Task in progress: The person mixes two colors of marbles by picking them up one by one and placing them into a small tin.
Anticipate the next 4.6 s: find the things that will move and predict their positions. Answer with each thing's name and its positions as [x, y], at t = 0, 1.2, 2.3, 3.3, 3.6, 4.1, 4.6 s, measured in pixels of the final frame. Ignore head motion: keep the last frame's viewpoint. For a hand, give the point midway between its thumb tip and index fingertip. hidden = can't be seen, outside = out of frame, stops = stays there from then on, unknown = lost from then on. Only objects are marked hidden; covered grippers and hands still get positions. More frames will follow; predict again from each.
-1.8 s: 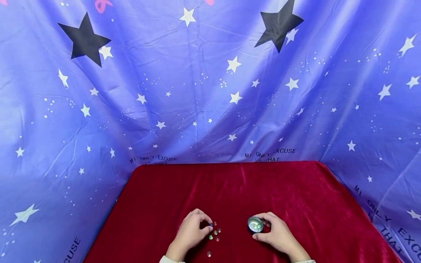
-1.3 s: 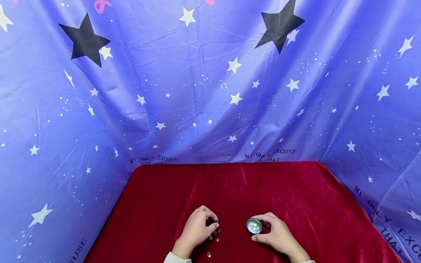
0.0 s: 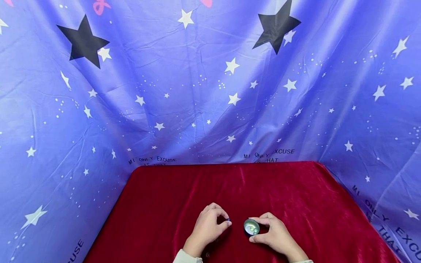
blue glass marble: [229, 220] [239, 222] [245, 224] [251, 228] stops
left hand: [234, 223] [246, 225] [251, 227] [250, 227] [248, 226] [239, 223] [230, 224]

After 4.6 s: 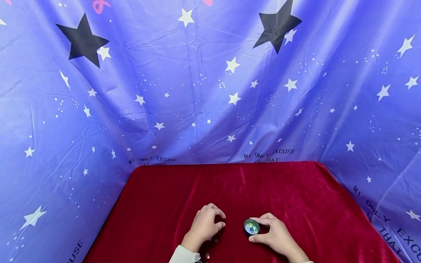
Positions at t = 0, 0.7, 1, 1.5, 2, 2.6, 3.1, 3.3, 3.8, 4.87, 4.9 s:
clear glass marble: hidden hidden [213, 224] [211, 224] [210, 224] [211, 223] [214, 223] [216, 223] [222, 222] [232, 222] [232, 222]
left hand: [230, 224] [222, 224] [219, 225] [216, 228] [216, 227] [216, 228] [219, 226] [221, 227] [227, 226] [238, 226] [238, 226]

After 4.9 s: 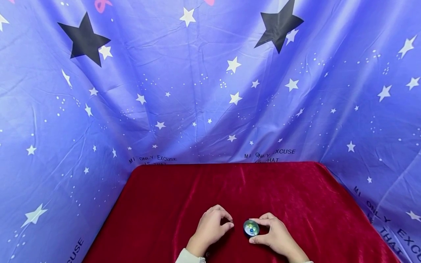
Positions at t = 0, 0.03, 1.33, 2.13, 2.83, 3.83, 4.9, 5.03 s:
clear glass marble: [232, 221] [232, 221] [240, 223] [246, 226] [247, 227] [249, 228] hidden hidden
left hand: [238, 225] [238, 225] [247, 227] [252, 230] [253, 230] [248, 229] [230, 230] [228, 230]

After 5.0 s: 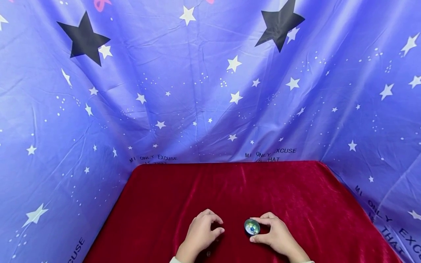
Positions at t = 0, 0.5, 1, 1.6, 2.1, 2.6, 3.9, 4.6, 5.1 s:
green glass marble: hidden hidden hidden [210, 237] [210, 237] [210, 235] [223, 228] [236, 226] [240, 224]
left hand: [229, 229] [223, 234] [218, 238] [216, 241] [217, 242] [217, 240] [229, 231] [243, 229] [247, 227]

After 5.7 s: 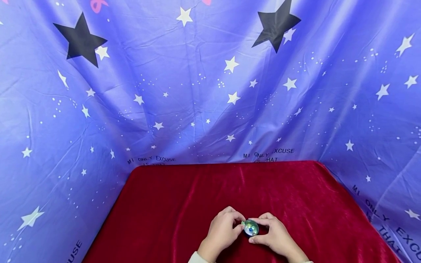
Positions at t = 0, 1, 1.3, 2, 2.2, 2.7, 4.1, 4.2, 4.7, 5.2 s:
left hand: [250, 226] [253, 228] [254, 229] [254, 231] [254, 231] [253, 230] [232, 231] [231, 231] [226, 232] [223, 235]

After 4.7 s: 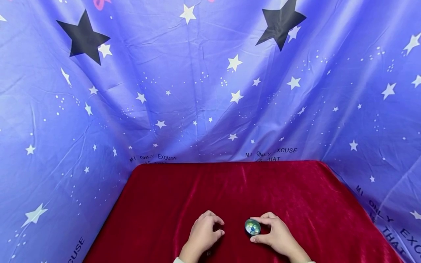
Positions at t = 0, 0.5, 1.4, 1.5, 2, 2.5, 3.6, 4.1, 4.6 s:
clear amber-tinted marble: hidden hidden [215, 232] [215, 232] [217, 230] [221, 230] [228, 224] [230, 221] [234, 220]
left hand: [228, 231] [225, 234] [219, 235] [219, 235] [223, 234] [226, 234] [233, 229] [235, 224] [239, 223]

